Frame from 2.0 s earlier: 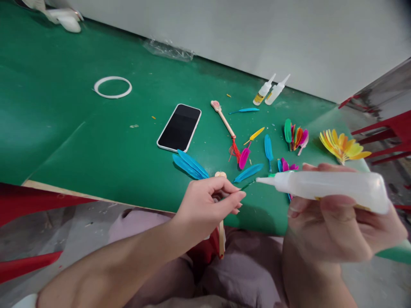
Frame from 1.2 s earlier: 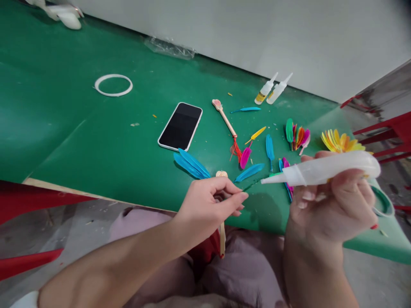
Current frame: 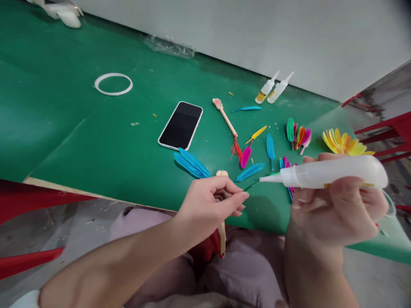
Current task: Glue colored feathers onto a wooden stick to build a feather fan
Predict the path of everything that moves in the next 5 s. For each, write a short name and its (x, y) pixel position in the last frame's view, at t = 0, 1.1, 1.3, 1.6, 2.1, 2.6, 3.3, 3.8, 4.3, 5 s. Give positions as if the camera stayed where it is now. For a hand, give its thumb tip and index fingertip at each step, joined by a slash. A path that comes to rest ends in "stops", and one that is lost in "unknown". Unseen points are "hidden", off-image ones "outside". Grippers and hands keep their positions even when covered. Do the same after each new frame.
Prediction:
white glue bottle: (329, 174) (350, 156) (353, 153) (344, 136) (271, 144) (268, 146) stops
green feather: (245, 189) (242, 188) (241, 187) (207, 166) (211, 170) (240, 171) (256, 170) (255, 168) (250, 165) (249, 168)
wooden fan stick with blue feathers: (222, 227) (222, 227) (222, 227) (222, 227) (222, 227) (222, 227) (224, 213) stops
left hand: (249, 195)/(243, 201) (248, 193)/(241, 200) (245, 192)/(241, 198) (221, 164)/(224, 160) (224, 168)/(226, 165) (232, 194)/(247, 198) (223, 213)/(225, 210) (219, 211)/(224, 208) (217, 213)/(220, 212) (223, 212)/(221, 212)

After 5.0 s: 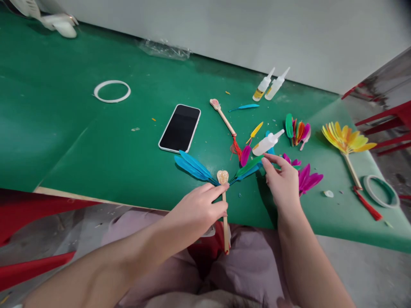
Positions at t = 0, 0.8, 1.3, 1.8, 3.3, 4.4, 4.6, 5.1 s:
green feather: (249, 167) (247, 170) (250, 167) (249, 166) (269, 179) stops
blue feather: (271, 149) (271, 149) (271, 149) (271, 149) (346, 160) (252, 169) (250, 170) (247, 172)
bunch of magenta feathers: (305, 178) (305, 178) (305, 178) (305, 178) (305, 178) (316, 184) (311, 179) (316, 177)
wooden fan stick with blue feathers: (225, 210) (225, 211) (225, 210) (225, 211) (232, 222) stops
left hand: (225, 211)/(223, 211) (221, 211)/(220, 211) (219, 211)/(223, 208) (221, 213)/(223, 208) (243, 215)/(249, 203) (258, 190)/(246, 179) (257, 191)/(245, 181) (254, 190)/(242, 185)
right hand: (264, 160)/(262, 155) (255, 173)/(249, 165) (232, 190)/(224, 186) (230, 191)/(224, 187) (319, 171)/(335, 158) (301, 189)/(303, 191) (296, 186)/(302, 190) (317, 183)/(318, 189)

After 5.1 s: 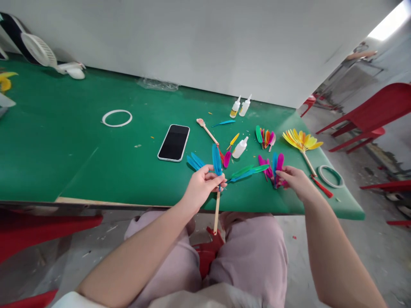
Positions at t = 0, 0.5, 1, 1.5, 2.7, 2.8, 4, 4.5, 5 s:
green feather: (259, 169) (259, 169) (259, 169) (259, 169) (259, 169) (259, 169) (282, 161) (237, 173) (198, 148)
blue feather: (217, 161) (232, 164) (284, 163) (280, 169) (274, 176) (236, 157) (198, 144) (224, 144) (193, 106)
bunch of magenta feathers: (275, 168) (281, 167) (290, 173) (292, 177) (280, 171) (282, 167) (271, 167) stops
left hand: (226, 175)/(220, 174) (232, 176)/(236, 174) (287, 173)/(279, 170) (274, 170)/(272, 172) (254, 174)/(261, 168) (232, 163)/(232, 156) (212, 145)/(212, 146) (245, 149)/(242, 150) (209, 112)/(203, 109)
right hand: (276, 171)/(278, 176) (278, 169)/(280, 169) (284, 170)/(280, 170) (292, 189)/(286, 185) (277, 186)/(277, 179) (275, 180)/(277, 174) (281, 158)/(275, 158) (242, 179)/(235, 182) (259, 127)/(256, 122)

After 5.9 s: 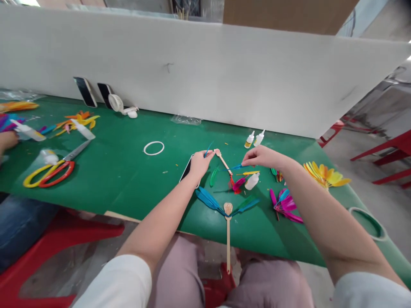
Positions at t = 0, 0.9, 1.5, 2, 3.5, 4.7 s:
blue feather: (208, 151) (192, 183) (181, 180) (187, 181) (251, 192) (250, 192)
blue feather: (238, 167) (204, 188) (211, 196) (210, 197) (204, 192) (204, 192)
left hand: (217, 153)/(216, 154) (202, 187)/(200, 188) (191, 185)/(191, 184) (196, 186)/(196, 186) (250, 201)/(241, 198) (250, 201)/(243, 200)
right hand: (241, 165)/(244, 167) (212, 202)/(217, 205) (221, 207)/(227, 211) (221, 209)/(227, 212) (256, 219)/(255, 225) (254, 219)/(253, 225)

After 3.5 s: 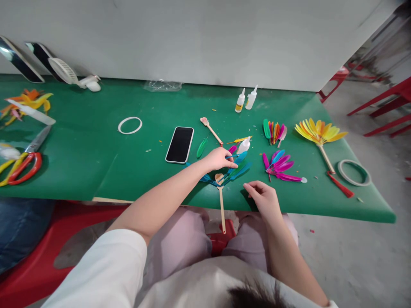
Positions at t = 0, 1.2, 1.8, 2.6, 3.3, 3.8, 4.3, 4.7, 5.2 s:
blue feather: (240, 158) (239, 158) (230, 147) (222, 218) (226, 244) (223, 247) (232, 263) (230, 270) (226, 256)
blue feather: (191, 165) (191, 165) (190, 165) (173, 212) (172, 235) (166, 250) (171, 257) (166, 273) (166, 271)
left hand: (239, 167)/(231, 166) (240, 168)/(233, 167) (236, 156)/(230, 157) (202, 218)/(222, 209) (211, 243)/(219, 240) (209, 248)/(217, 249) (214, 267)/(221, 265) (217, 272)/(221, 273) (211, 260)/(221, 254)
right hand: (245, 184)/(245, 190) (243, 184)/(244, 190) (246, 181)/(242, 184) (225, 219)/(220, 218) (230, 251)/(217, 243) (228, 254)/(222, 257) (231, 264)/(231, 272) (227, 270)/(227, 274) (224, 260)/(225, 254)

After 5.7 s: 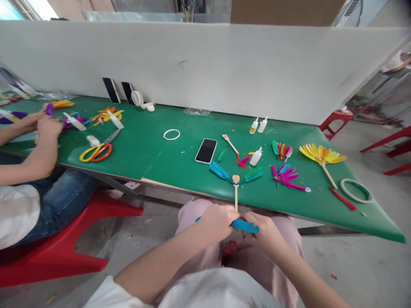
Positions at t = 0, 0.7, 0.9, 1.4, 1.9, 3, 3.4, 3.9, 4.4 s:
white glue bottle: (256, 157) (256, 157) (256, 157) (256, 157) (256, 157) (284, 153) (290, 160) (285, 160) (282, 161)
blue feather: (245, 226) (247, 221) (246, 220) (244, 199) (222, 137) (247, 179) (251, 186) (253, 190) (253, 191)
blue feather: (198, 220) hidden hidden hidden (259, 141) stops
left hand: (232, 224)/(234, 225) (238, 217)/(246, 220) (239, 217)/(247, 219) (240, 204)/(245, 195) (224, 141)/(227, 143) (246, 177)/(253, 170) (256, 182)/(262, 181) (259, 185)/(264, 186) (258, 186)/(263, 186)
right hand: (246, 225)/(244, 229) (249, 216)/(252, 228) (248, 213)/(249, 225) (257, 211)/(256, 217) (275, 159)/(272, 164) (287, 148)/(283, 145) (293, 147)/(285, 149) (291, 147)/(279, 150) (281, 148)/(275, 153)

